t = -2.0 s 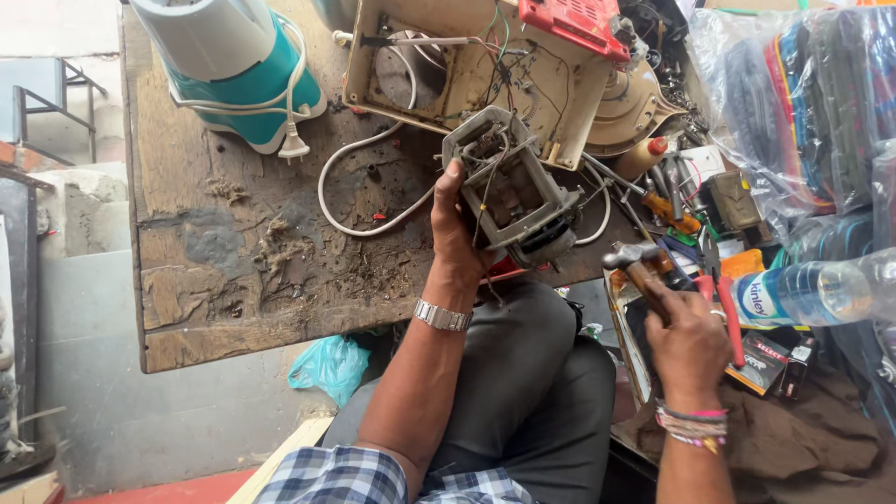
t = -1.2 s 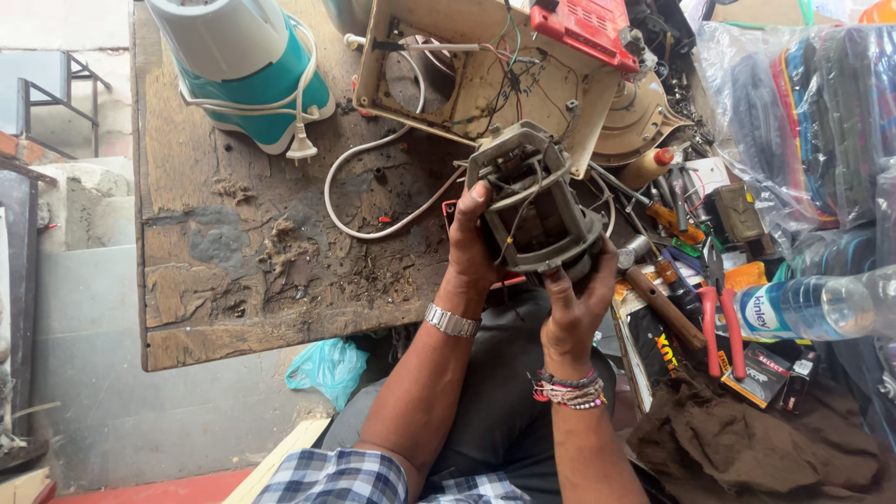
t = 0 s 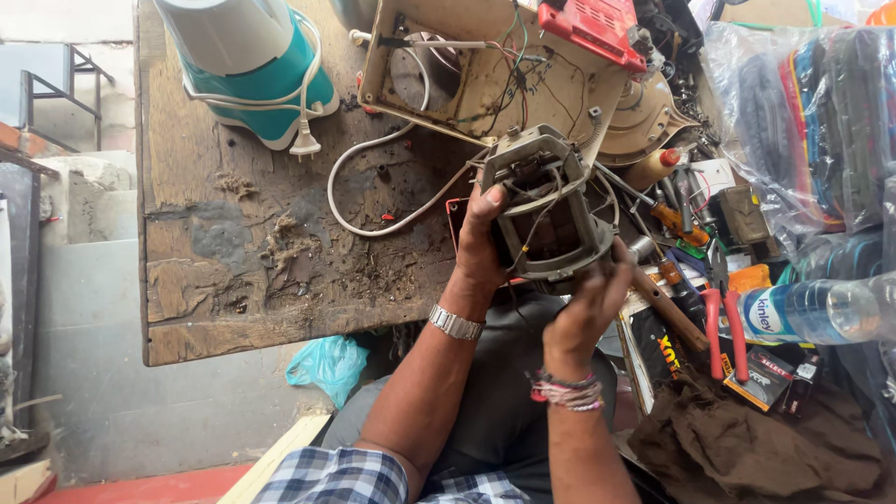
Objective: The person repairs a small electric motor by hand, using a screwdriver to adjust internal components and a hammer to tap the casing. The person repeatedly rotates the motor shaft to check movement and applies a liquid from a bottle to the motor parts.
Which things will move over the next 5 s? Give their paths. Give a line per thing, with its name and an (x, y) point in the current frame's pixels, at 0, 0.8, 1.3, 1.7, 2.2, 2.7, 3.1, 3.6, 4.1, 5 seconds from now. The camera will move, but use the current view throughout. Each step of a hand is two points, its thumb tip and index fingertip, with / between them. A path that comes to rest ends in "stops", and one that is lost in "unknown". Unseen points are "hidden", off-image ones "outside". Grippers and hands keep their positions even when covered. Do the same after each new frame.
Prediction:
grey metal electric motor: (545, 206) (548, 205) (543, 202) (543, 204) (546, 207) (537, 200) (480, 172) (519, 191) (522, 196) (519, 188)
red square plastic motor base: (458, 224) (458, 224) (458, 224) (458, 224) (458, 224) (458, 224) (511, 253) (509, 262) (516, 260) (545, 240)
left hand: (494, 194)/(518, 151) (496, 190)/(522, 153) (490, 184)/(521, 161) (491, 187)/(522, 163) (495, 190)/(520, 155) (482, 191)/(512, 154) (477, 199)/(407, 109) (527, 217)/(458, 121) (535, 226)/(464, 126) (542, 222)/(429, 130)
right hand: (606, 276)/(593, 237) (582, 276)/(605, 241) (587, 279)/(614, 230) (600, 262)/(604, 229) (565, 277)/(612, 243) (635, 260)/(598, 227) (551, 253)/(558, 233) (548, 254)/(557, 236) (542, 252)/(558, 235) (575, 255)/(560, 247)

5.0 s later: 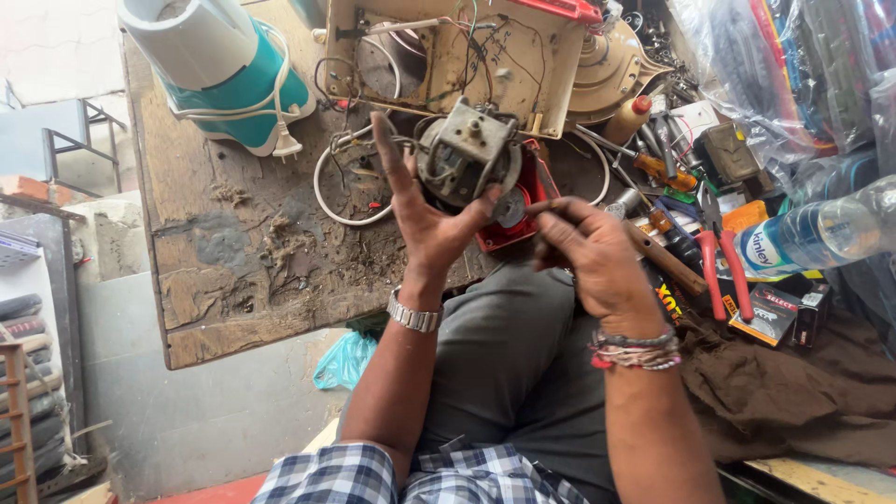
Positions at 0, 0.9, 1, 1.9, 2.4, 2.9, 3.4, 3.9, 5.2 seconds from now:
grey metal electric motor: (469, 157) (532, 120) (536, 125) (532, 141) (542, 160) (532, 158) (533, 152) (540, 147) (533, 167)
red square plastic motor base: (515, 207) (533, 219) (532, 222) (544, 216) (565, 205) stops
left hand: (499, 187)/(371, 113) (554, 161)/(430, 87) (559, 161)/(440, 87) (549, 173)/(445, 96) (555, 194)/(457, 113) (546, 192)/(449, 116) (543, 190)/(450, 114) (550, 176)/(449, 91) (471, 260)/(445, 209)
right hand: (545, 218)/(532, 212) (545, 205)/(569, 177) (540, 204)/(558, 172) (576, 207)/(585, 192) (625, 309)/(589, 302) (644, 290)/(593, 292) (617, 271)/(572, 256) (599, 277)/(576, 271) (567, 300)/(567, 295)

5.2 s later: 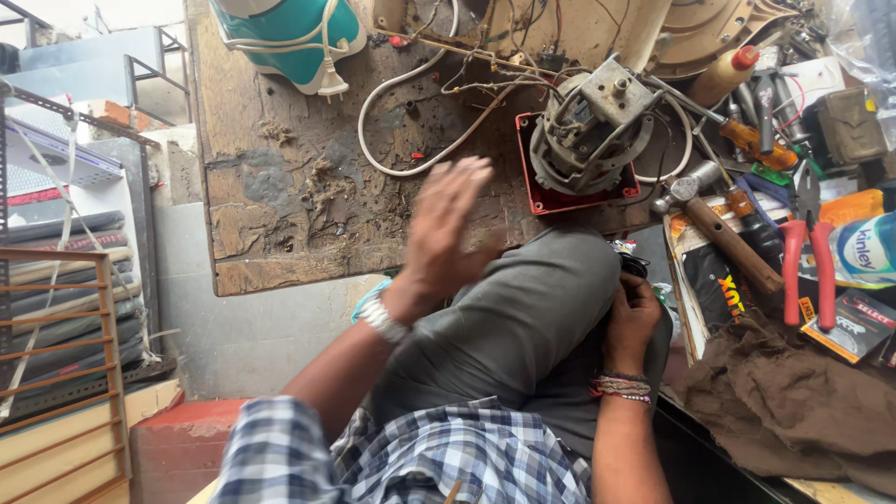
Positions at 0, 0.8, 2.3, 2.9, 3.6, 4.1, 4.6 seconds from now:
grey metal electric motor: (594, 129) (594, 129) (594, 129) (594, 129) (597, 144) (572, 156) (572, 156)
red square plastic motor base: (577, 171) (577, 171) (577, 171) (577, 171) (581, 194) (551, 186) (551, 186)
left hand: (507, 229)/(483, 172) (227, 187)/(248, 173) (439, 181)/(449, 131) (568, 206)/(510, 108) (571, 213)/(548, 90) (282, 236)/(277, 228) (287, 260)/(285, 252)
right hand: (614, 280)/(615, 275) (608, 278)/(608, 273) (483, 182)/(467, 165) (656, 166)/(695, 128) (563, 225)/(586, 207) (526, 235)/(528, 224) (518, 230)/(516, 220)

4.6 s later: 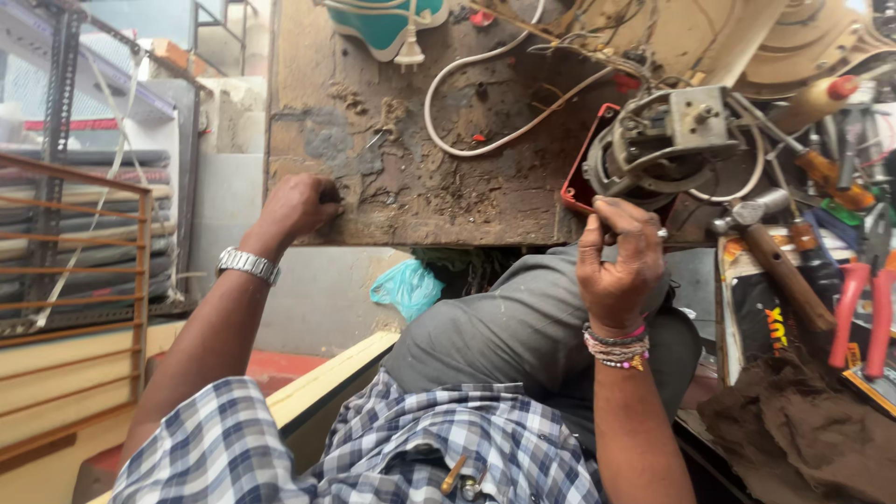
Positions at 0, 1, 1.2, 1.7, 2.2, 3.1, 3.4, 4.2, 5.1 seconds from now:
small brass nut: hidden (558, 195) (558, 197) (573, 202) (755, 180) (731, 170) (736, 170) (732, 175) (723, 177)
small metal nut: hidden (548, 196) (549, 195) (541, 183) (535, 176) (552, 150) (580, 124) (572, 125) (568, 131)
left hand: (338, 207)/(336, 199) (540, 194)/(547, 190) (541, 193)/(547, 189) (530, 182)/(543, 176) (526, 176)/(528, 174) (541, 148)/(546, 145) (569, 125)/(574, 119) (566, 127)/(567, 122) (561, 131)/(563, 128)
right hand: (595, 213)/(598, 202) (553, 208)/(559, 189) (556, 207)/(561, 194) (573, 210)/(578, 199) (753, 185)/(774, 177) (738, 173)/(748, 165) (742, 183)/(753, 168) (740, 185)/(750, 174) (740, 195)/(736, 173)

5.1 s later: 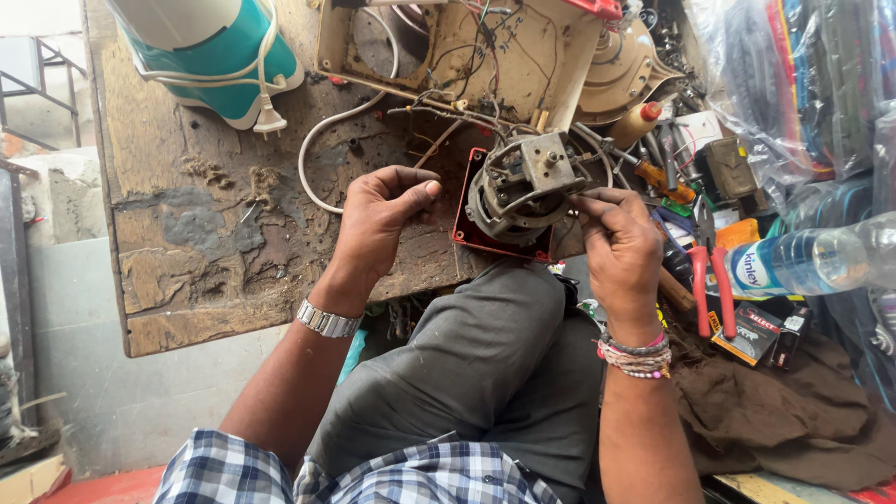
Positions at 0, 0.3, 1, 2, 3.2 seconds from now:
red square plastic motor base: (504, 213) (504, 213) (516, 230) (523, 225) (523, 225)
screwdriver with orange and black handle: (669, 248) (669, 248) (669, 248) (669, 248) (659, 231)
small metal nut: (440, 183) (448, 165) (486, 224) (487, 188) hidden
left hand: (434, 185)/(435, 180) (437, 166)/(443, 158) (483, 226)/(484, 217) (484, 191)/(489, 178) (486, 188)/(486, 176)
right hand: (589, 215)/(581, 198) (586, 230)/(619, 203) (600, 203)/(605, 189) (540, 269)/(583, 250) (654, 235)/(675, 212)

